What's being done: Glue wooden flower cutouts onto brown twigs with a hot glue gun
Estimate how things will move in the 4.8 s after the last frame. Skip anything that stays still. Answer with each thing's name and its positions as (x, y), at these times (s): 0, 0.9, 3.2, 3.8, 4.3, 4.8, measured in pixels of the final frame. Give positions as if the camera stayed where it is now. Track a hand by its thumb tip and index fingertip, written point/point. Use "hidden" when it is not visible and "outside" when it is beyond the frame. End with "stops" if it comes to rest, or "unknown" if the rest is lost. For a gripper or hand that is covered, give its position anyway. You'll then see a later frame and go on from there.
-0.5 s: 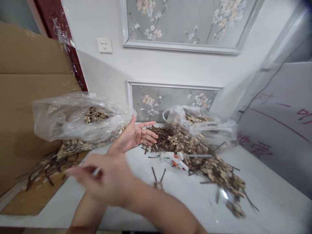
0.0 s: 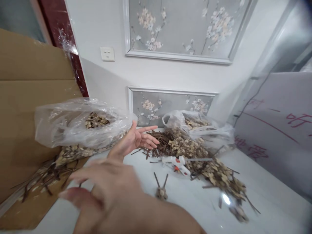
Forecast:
left hand: (134, 119)/(158, 128) (126, 121)/(157, 132) (103, 166)/(119, 151) (165, 173)/(169, 165) (160, 182)/(168, 182) (123, 180)/(129, 179)
right hand: (59, 201)/(70, 181) (169, 129)/(167, 132) (118, 177)/(104, 187) (184, 185)/(182, 172) (168, 185)/(173, 159) (127, 182)/(144, 144)

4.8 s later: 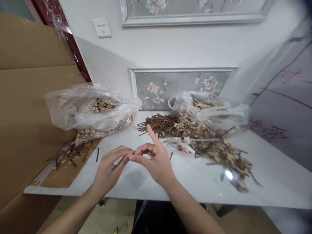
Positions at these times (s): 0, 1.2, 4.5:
left hand: (129, 156)/(134, 155) (143, 151)/(142, 148) (159, 131)/(166, 130)
right hand: (131, 157)/(147, 125) (173, 209)/(168, 179) unknown

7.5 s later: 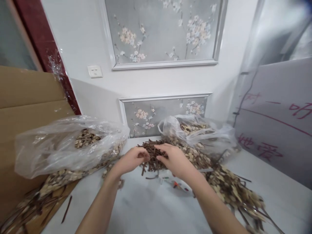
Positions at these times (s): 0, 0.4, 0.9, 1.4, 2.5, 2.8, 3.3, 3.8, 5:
pair of brown twigs: hidden (147, 162) (148, 161) (152, 160) (153, 159) (154, 159) (155, 160) (156, 160) (120, 158)
left hand: (150, 158)/(149, 161) (147, 158)/(145, 162) (148, 160)/(146, 165) (152, 162)/(151, 165) (155, 163)/(150, 160) (155, 163)/(150, 160) (157, 168)/(155, 162) (157, 169)/(156, 166) (124, 151)/(125, 153)
right hand: (158, 157)/(153, 148) (151, 160)/(148, 152) (151, 158)/(147, 157) (153, 152)/(150, 153) (155, 150)/(152, 144) (152, 152)/(150, 146) (155, 147)/(155, 150) (156, 147)/(157, 147) (121, 188)/(125, 174)

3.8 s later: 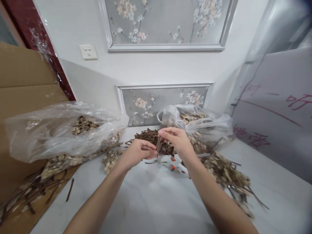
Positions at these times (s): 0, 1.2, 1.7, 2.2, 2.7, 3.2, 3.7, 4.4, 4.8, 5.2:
white hot glue gun: (173, 162) (173, 162) (173, 162) (173, 162) (173, 162) (173, 162) (177, 148) (179, 134) (175, 134) (175, 134)
pair of brown twigs: (158, 145) (122, 143) (109, 147) (111, 148) (126, 143) (133, 149) (130, 148) (127, 157) stops
pale wooden flower cutout: hidden hidden hidden hidden (132, 133) (139, 140) (136, 137) (133, 142) stops
left hand: (159, 153)/(157, 150) (126, 136)/(126, 138) (114, 140)/(112, 146) (115, 141)/(113, 146) (127, 138)/(129, 141) (137, 141)/(137, 144) (134, 139)/(131, 146) (128, 146)/(126, 158) (129, 146)/(129, 155) (129, 146)/(129, 156)
right hand: (159, 132)/(159, 132) (123, 170)/(127, 158) (119, 168)/(116, 162) unknown

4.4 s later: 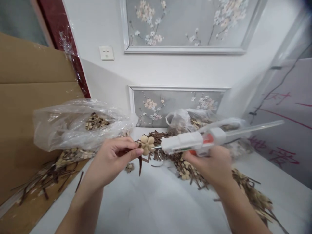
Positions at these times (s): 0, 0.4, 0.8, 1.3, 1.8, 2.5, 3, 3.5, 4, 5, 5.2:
white hot glue gun: (197, 142) (191, 140) (192, 140) (190, 141) (190, 141) (199, 139) (195, 141) (194, 141) (194, 140) (184, 165) (184, 166)
left hand: (142, 148)/(139, 159) (143, 148)/(142, 157) (143, 148)/(142, 158) (143, 148)/(144, 156) (142, 146)/(142, 154) (143, 147)/(143, 153) (145, 148)/(145, 157) (144, 149)/(144, 156) (141, 149)/(142, 155) (138, 148)/(128, 159) (141, 148)/(131, 159)
right hand: (190, 147)/(205, 162) (186, 149)/(199, 159) (185, 149)/(200, 159) (184, 149)/(198, 159) (184, 149)/(199, 160) (189, 147)/(203, 160) (187, 148)/(202, 161) (187, 148)/(202, 160) (187, 148)/(202, 160) (185, 169)/(186, 173) (183, 170)/(185, 168)

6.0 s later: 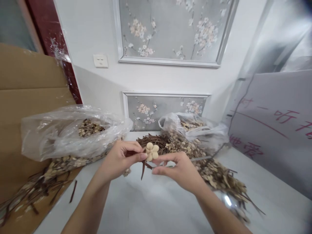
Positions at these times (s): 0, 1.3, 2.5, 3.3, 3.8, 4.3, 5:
pair of brown twigs: (144, 164) (142, 162) (144, 162) (146, 163) (150, 158) (150, 159) (155, 156)
pale wooden flower cutout: (152, 151) (157, 146) (148, 145) (150, 145) (152, 144) (151, 143) (155, 139)
left hand: (148, 154)/(142, 163) (148, 157)/(145, 166) (150, 154)/(144, 161) (150, 156)/(145, 163) (150, 152)/(144, 160) (151, 146)/(147, 152) (149, 150)/(155, 147)
right hand: (152, 170)/(152, 163) (156, 139)/(151, 144) (151, 142)/(145, 145) (150, 146)/(146, 148) (151, 145)/(146, 143) (152, 144)/(148, 147) (155, 140)/(152, 143)

